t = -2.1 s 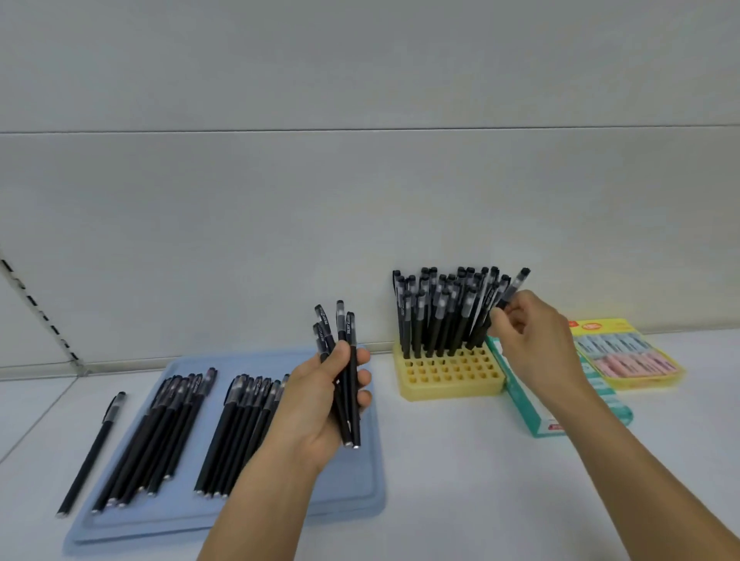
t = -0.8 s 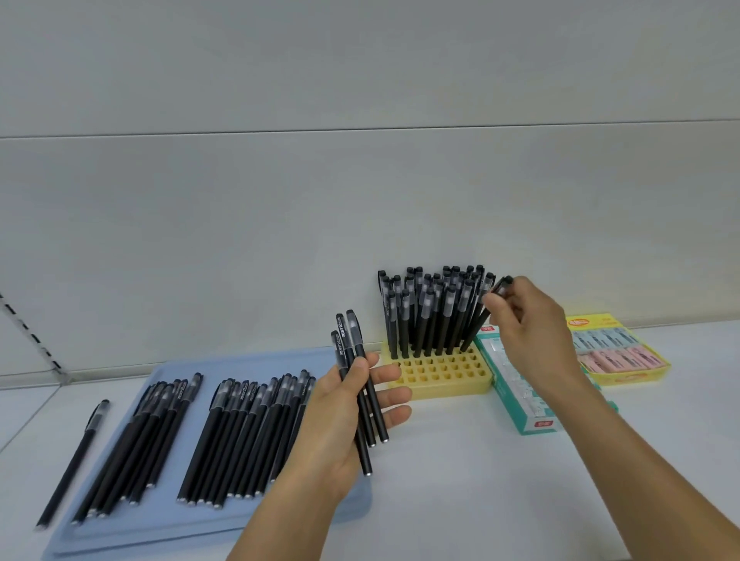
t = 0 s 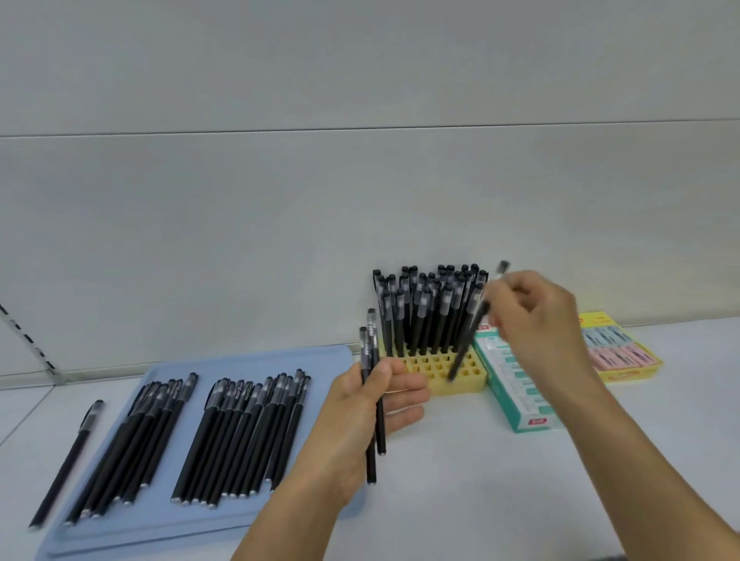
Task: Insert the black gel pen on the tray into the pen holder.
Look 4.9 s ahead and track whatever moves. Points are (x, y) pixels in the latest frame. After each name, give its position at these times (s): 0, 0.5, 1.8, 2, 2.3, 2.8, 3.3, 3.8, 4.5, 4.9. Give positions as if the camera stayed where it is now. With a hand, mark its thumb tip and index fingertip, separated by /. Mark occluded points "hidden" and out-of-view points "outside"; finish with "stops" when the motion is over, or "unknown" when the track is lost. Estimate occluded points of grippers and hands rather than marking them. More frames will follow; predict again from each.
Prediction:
black gel pen: (377, 382) (357, 383) (398, 331) (398, 331) (398, 332) (398, 332) (398, 332) hidden hidden hidden
black gel pen: (368, 405) (351, 406) (322, 399) (361, 369) (420, 331) (414, 324) (402, 331) hidden hidden hidden
black gel pen: (67, 464) (67, 464) (67, 464) (67, 464) (67, 464) (67, 464) (67, 464) (66, 460) (267, 359) (341, 355)
black gel pen: hidden hidden hidden (287, 434) (287, 434) (287, 434) (288, 433) (289, 431) (428, 331) (423, 326)
left hand: (385, 360)/(406, 365) (360, 371)/(367, 376) (324, 366)/(353, 368) (366, 371)/(392, 382) (401, 398)/(392, 363) (404, 413)/(394, 373) (334, 403)/(335, 365) (86, 440)/(58, 444) (270, 351)/(271, 337) (341, 350)/(340, 337)
right hand: (489, 282)/(485, 295) (499, 291)/(500, 301) (398, 312)/(414, 334) (352, 341)/(364, 362) (429, 297)/(428, 310) (418, 294)/(419, 303) (393, 326)/(424, 319) (275, 409)/(309, 412) (424, 327)/(432, 347) (416, 333)/(427, 344)

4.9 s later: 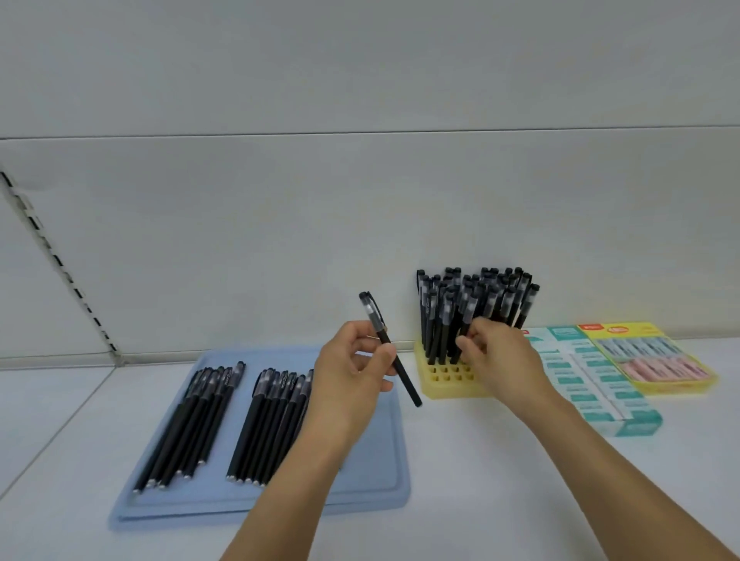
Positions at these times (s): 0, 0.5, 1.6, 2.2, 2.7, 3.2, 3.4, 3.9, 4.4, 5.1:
black gel pen: (391, 349) (511, 314) hidden hidden hidden hidden hidden hidden hidden hidden
black gel pen: (337, 418) (337, 418) (337, 418) (352, 411) (522, 326) (493, 322) (491, 325) hidden hidden hidden
black gel pen: hidden hidden hidden (276, 359) (372, 349) (404, 358) (418, 358) (453, 368) (525, 318) (518, 317)
black gel pen: hidden hidden hidden (272, 359) (360, 349) (392, 357) (406, 357) (440, 365) (451, 363) (448, 353)
left hand: (388, 345)/(388, 333) (454, 363)/(453, 344) (268, 412)/(238, 400) (278, 360)/(288, 367) (367, 354)/(381, 350) (406, 362)/(415, 353) (420, 362)/(428, 356) (454, 370)/(463, 364) (450, 376)/(461, 379) (453, 368)/(464, 373)
right hand: (457, 334)/(468, 346) (484, 330)/(482, 338) (300, 429)/(351, 422) (347, 413)/(359, 403) (512, 338)/(526, 355) (487, 331)/(493, 337) (483, 327)/(487, 333) (466, 325)/(463, 334) (522, 305)/(522, 297) (502, 300)/(520, 288)

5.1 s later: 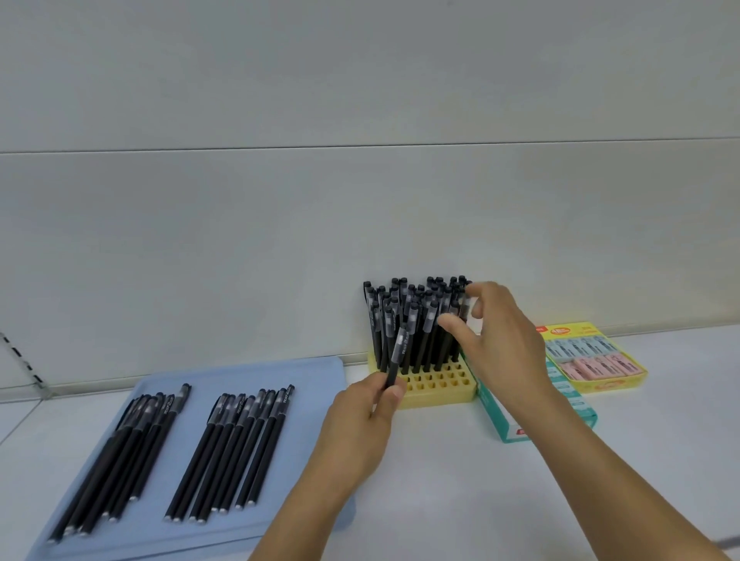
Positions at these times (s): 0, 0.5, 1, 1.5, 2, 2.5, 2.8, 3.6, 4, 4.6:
black gel pen: (393, 365) (452, 355) (461, 333) hidden hidden hidden hidden hidden hidden hidden
black gel pen: (272, 444) (272, 444) (272, 444) (272, 444) (280, 441) (376, 402) (495, 329) (468, 327) stops
black gel pen: hidden hidden hidden hidden (225, 442) (280, 380) (340, 380) (359, 379) (386, 339) (392, 347)
black gel pen: hidden hidden hidden hidden (214, 444) (267, 382) (329, 381) (347, 381) (332, 370) (313, 380)
left hand: (398, 380)/(410, 384) (452, 385)/(456, 390) (422, 420)/(417, 380) (256, 413)/(233, 384) (235, 436)/(227, 444) (277, 373)/(285, 369) (337, 373)/(348, 370) (362, 374)/(369, 367) (347, 367)/(355, 357) (326, 375)/(332, 364)
right hand: (444, 310)/(462, 297) (449, 335)/(446, 330) (465, 318)/(463, 321) (304, 386)/(324, 390) (277, 428)/(300, 420) (369, 400)/(367, 384) (486, 336)/(495, 328) (456, 325)/(478, 302) (388, 316)/(387, 310) (389, 326)/(393, 329)

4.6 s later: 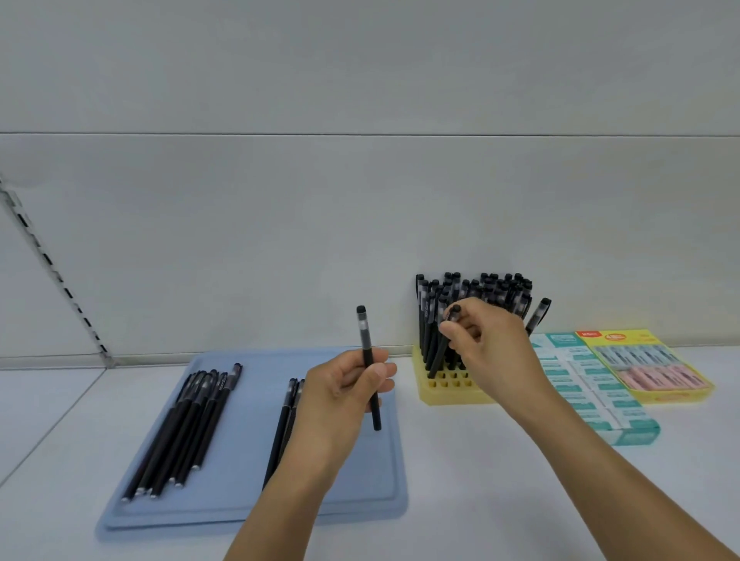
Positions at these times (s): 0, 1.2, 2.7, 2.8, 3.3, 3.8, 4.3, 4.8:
black gel pen: (369, 368) (454, 341) (453, 342) (453, 342) hidden hidden hidden hidden
black gel pen: hidden (316, 423) (477, 338) (471, 341) hidden hidden hidden hidden
black gel pen: hidden (277, 439) (364, 355) (368, 357) (467, 362) (490, 339) hidden hidden
black gel pen: hidden hidden (343, 428) (343, 428) (343, 428) (343, 428) (343, 428) (401, 378)
black gel pen: hidden hidden (274, 441) (274, 441) (274, 441) (274, 441) (275, 418) (276, 396)
left hand: (383, 364)/(389, 353) (441, 416)/(435, 376) (373, 351)/(374, 341) (377, 352)/(378, 342) (465, 382)/(471, 368) (461, 420)/(448, 383) (326, 396)/(301, 371) (297, 402)/(278, 407)
right hand: (444, 319)/(447, 323) (451, 317)/(454, 317) (472, 342)/(476, 344) (465, 347)/(473, 356) (465, 340)/(467, 339) (498, 316)/(496, 321) (362, 362)/(392, 367) (393, 375)/(407, 389)

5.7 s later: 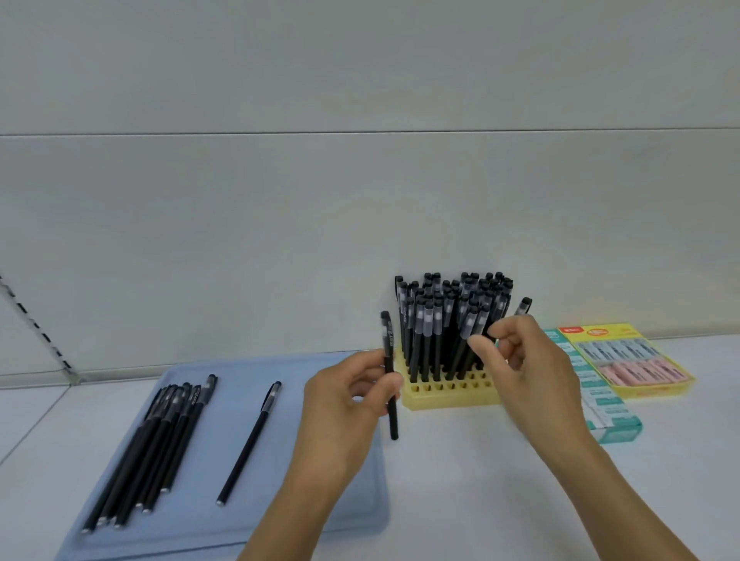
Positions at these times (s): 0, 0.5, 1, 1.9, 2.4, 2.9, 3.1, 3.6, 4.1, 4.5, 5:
black gel pen: (390, 375) (519, 327) (494, 342) hidden hidden hidden hidden hidden hidden hidden hidden
black gel pen: (250, 443) (250, 443) (250, 443) (262, 447) (351, 408) (513, 332) (508, 337) hidden hidden hidden hidden
black gel pen: hidden hidden hidden hidden (223, 401) (343, 353) (367, 360) (467, 373) (528, 339) (504, 339) (504, 339)
left hand: (399, 375)/(405, 352) (455, 327)/(497, 281) (437, 334)/(464, 283) (197, 429)/(186, 405) (230, 390)/(238, 398) (343, 339)/(350, 337) (367, 348)/(375, 343) (473, 357)/(480, 348) (454, 340)/(443, 282) (414, 353)/(404, 296) (233, 426)/(228, 406)
right hand: (473, 337)/(485, 339) (539, 296)/(533, 293) (499, 318)/(495, 325) (227, 443)/(258, 439) (349, 402)/(340, 401) (505, 334)/(515, 341) (503, 339)/(511, 346) (476, 339)/(478, 333) (535, 312)/(538, 315) (507, 315)/(526, 309) (258, 445)/(288, 452)

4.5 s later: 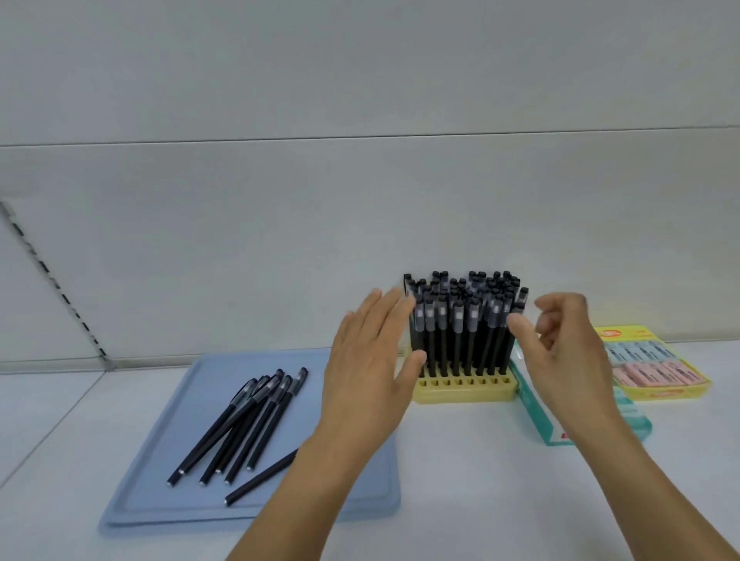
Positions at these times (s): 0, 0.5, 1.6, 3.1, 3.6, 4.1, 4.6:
black gel pen: (281, 465) (284, 454) (430, 347) hidden hidden hidden hidden
black gel pen: hidden (218, 422) (334, 352) (445, 347) stops
black gel pen: hidden hidden hidden (287, 420) (315, 421) (481, 338) (457, 348)
black gel pen: hidden hidden hidden hidden (256, 411) (335, 350) (376, 359)
left hand: (421, 346)/(412, 292) (251, 411)/(247, 393) (331, 352)/(334, 352) (274, 402)/(247, 383) (273, 394)/(264, 387) (343, 346)/(345, 330) (385, 354)/(389, 337)
right hand: (514, 312)/(533, 306) (274, 428)/(301, 437) (432, 341)/(434, 339) (319, 376)/(335, 384) (294, 412)/(322, 403) (473, 337)/(484, 335) (453, 350)/(465, 346)

